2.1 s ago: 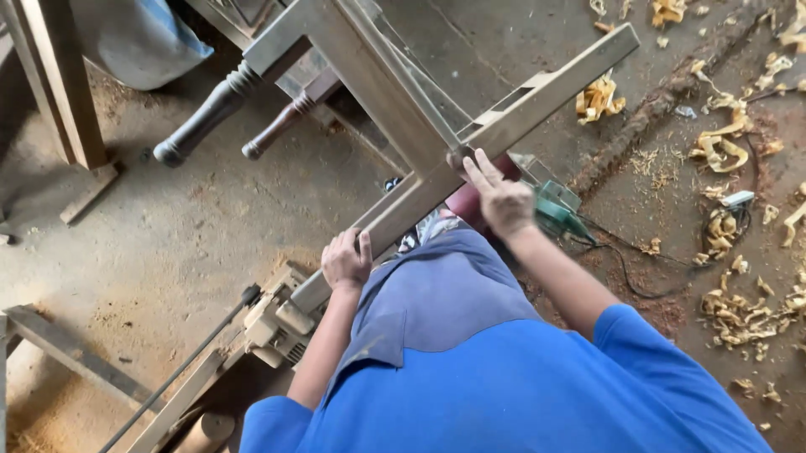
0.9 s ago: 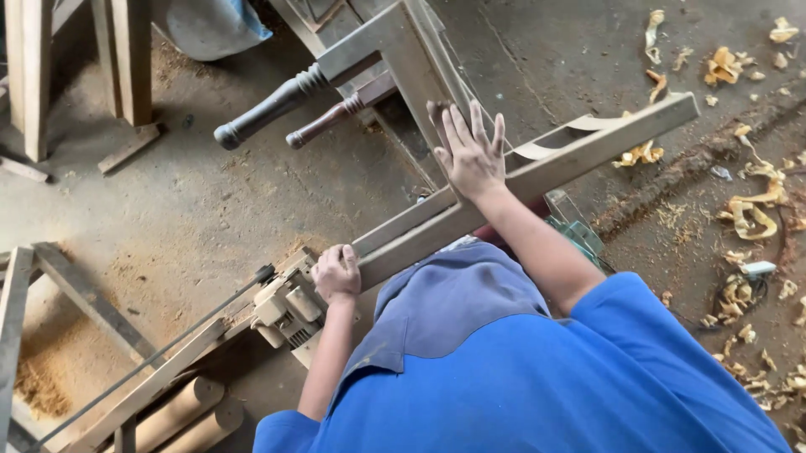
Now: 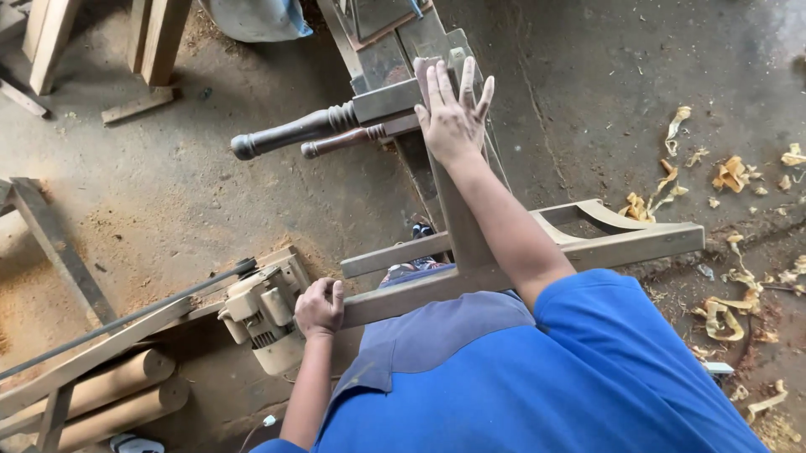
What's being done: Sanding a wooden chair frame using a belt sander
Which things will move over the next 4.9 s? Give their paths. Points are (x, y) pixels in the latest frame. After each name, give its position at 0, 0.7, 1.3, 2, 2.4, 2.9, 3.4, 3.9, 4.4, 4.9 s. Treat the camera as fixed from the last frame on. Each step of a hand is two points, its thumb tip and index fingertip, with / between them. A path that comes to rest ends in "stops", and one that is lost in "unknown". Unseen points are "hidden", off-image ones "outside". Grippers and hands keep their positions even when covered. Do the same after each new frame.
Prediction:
small reddish-brown sandpaper piece: (427, 73) (426, 137) (416, 132) (394, 79) (398, 80) (399, 76) (411, 75) (429, 58) (427, 71) (432, 62)
right hand: (415, 107)/(432, 68) (424, 185)/(428, 138) (416, 158)/(418, 130) (395, 96)/(406, 65) (402, 98)/(412, 66) (410, 96)/(415, 59) (413, 92)/(424, 59) (429, 69)/(443, 39) (428, 91)/(430, 66) (428, 80)/(432, 56)

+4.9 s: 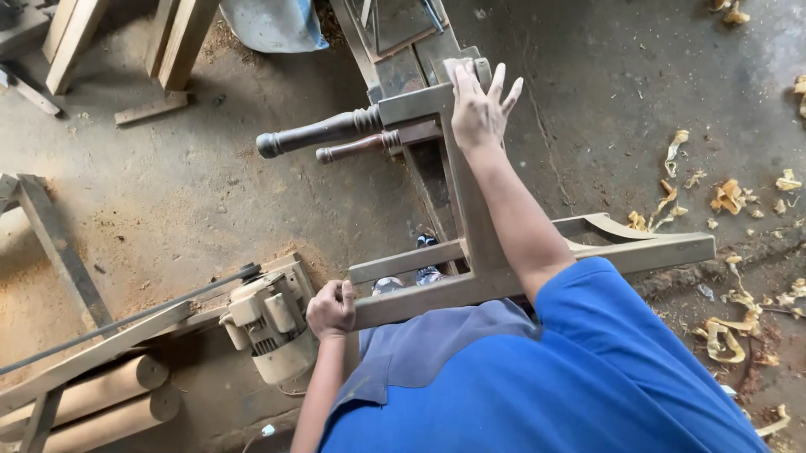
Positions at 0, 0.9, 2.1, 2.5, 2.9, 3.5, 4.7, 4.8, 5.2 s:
small reddish-brown sandpaper piece: (458, 70) (455, 156) (447, 103) (444, 117) (394, 109) (424, 105) (395, 96) (408, 109) (408, 111)
right hand: (454, 87)/(458, 66) (465, 187)/(459, 158) (446, 135)/(449, 105) (439, 157)/(448, 121) (416, 137)/(396, 110) (455, 132)/(430, 106) (410, 126)/(399, 101) (426, 139)/(414, 110) (444, 127)/(413, 110)

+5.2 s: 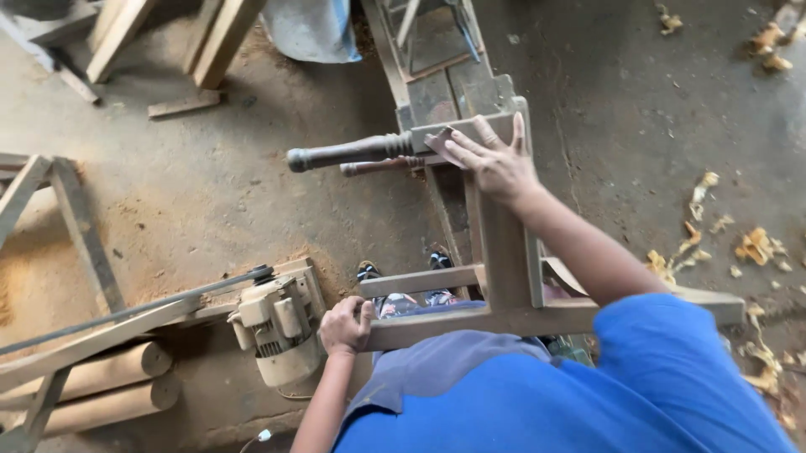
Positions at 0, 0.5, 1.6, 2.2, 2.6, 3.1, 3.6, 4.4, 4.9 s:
small reddish-brown sandpaper piece: (442, 142) (459, 139) (424, 134) (416, 133) (406, 157) (421, 156) (417, 156) (412, 154) (404, 134)
right hand: (476, 162)/(447, 142) (507, 130)/(462, 143) (471, 136)/(422, 134) (442, 138)/(415, 126) (425, 173)/(397, 164) (452, 158)/(416, 154) (442, 163)/(416, 154) (431, 171)/(412, 154) (404, 159)/(404, 134)

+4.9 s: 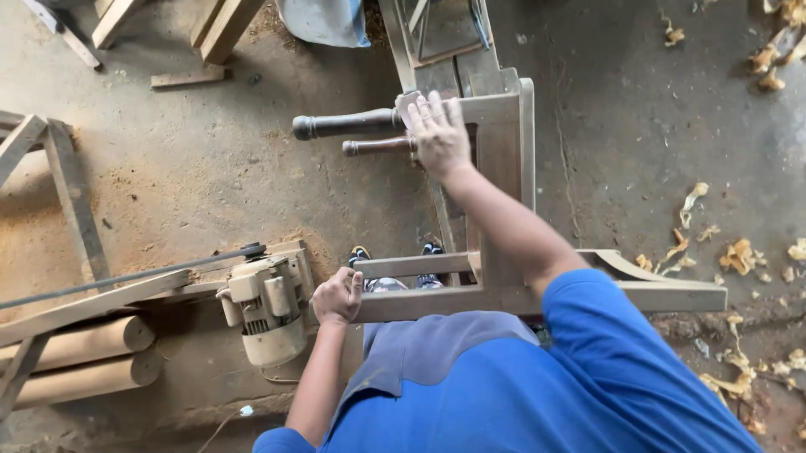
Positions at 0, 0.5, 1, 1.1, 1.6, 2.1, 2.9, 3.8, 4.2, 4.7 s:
small reddish-brown sandpaper piece: (411, 107) (440, 132) (418, 113) (454, 109) (476, 115) (642, 245) (512, 81) (511, 245) (507, 153) (512, 194)
left hand: (360, 274)/(355, 276) (291, 409)/(528, 450) (368, 447)/(540, 422) outside/(536, 420) (424, 237)/(418, 225) (506, 124)/(498, 87) (381, 285)/(375, 288) (390, 295)/(371, 292) stops
right hand: (409, 133)/(410, 108) (449, 147)/(438, 127) (422, 139)/(417, 115) (462, 142)/(454, 115) (485, 136)/(478, 112) (655, 262)/(647, 252) (522, 112)/(516, 82) (507, 274)/(513, 253) (513, 180)/(512, 158) (496, 209)/(510, 193)

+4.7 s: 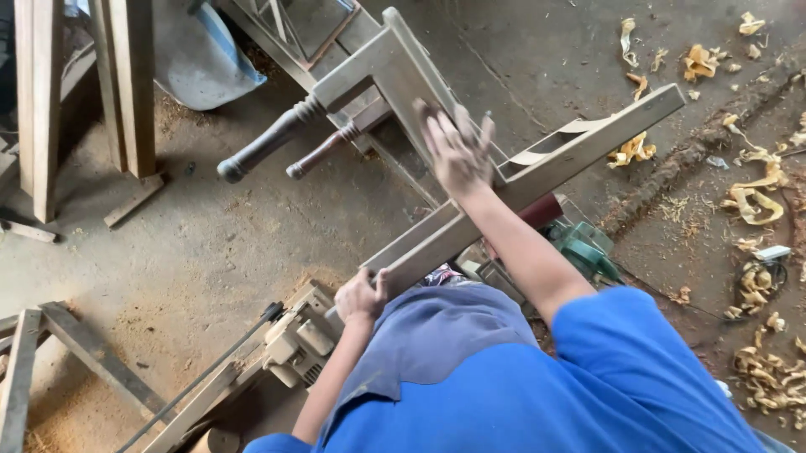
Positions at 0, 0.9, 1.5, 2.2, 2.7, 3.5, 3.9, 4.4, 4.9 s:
small reddish-brown sandpaper piece: (427, 113) (421, 144) (426, 153) (422, 131) (443, 178) (421, 152) (424, 146) (317, 98) (362, 47)
right hand: (423, 136)/(425, 114) (423, 180)/(414, 148) (436, 181)/(420, 159) (427, 159)/(415, 138) (452, 206)/(441, 186) (422, 171)/(416, 162) (428, 168)/(421, 147) (355, 129)/(312, 105) (371, 72)/(359, 48)

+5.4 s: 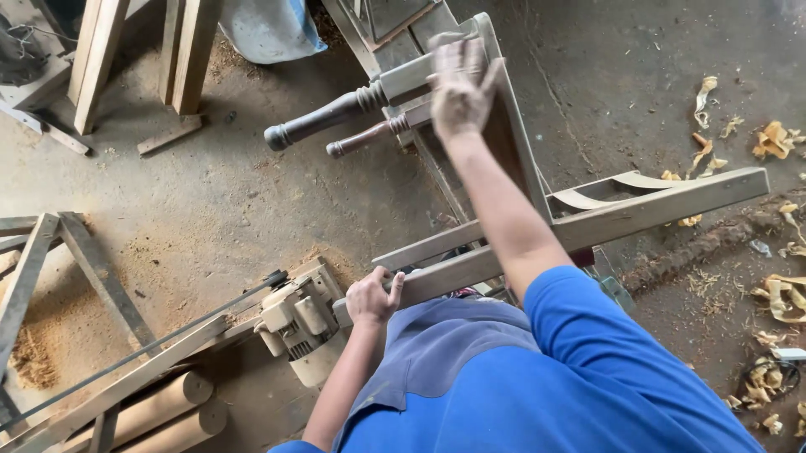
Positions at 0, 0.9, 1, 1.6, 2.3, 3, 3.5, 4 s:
small reddish-brown sandpaper piece: (446, 45) (465, 71) (494, 151) (484, 123) (506, 201) (517, 245) (516, 243) (535, 248)
left hand: (401, 274)/(389, 279) (398, 275)/(385, 285) (398, 274)/(387, 281) (394, 275)/(385, 282) (392, 275)/(383, 282) (376, 279)/(366, 284) (333, 287)/(356, 294) (330, 284)/(353, 297)
right hand: (443, 78)/(439, 46) (482, 100)/(474, 73) (494, 177)/(502, 152) (487, 159)/(496, 128) (494, 229)/(507, 198) (509, 274)/(520, 246) (499, 270)/(511, 247) (523, 272)/(537, 249)

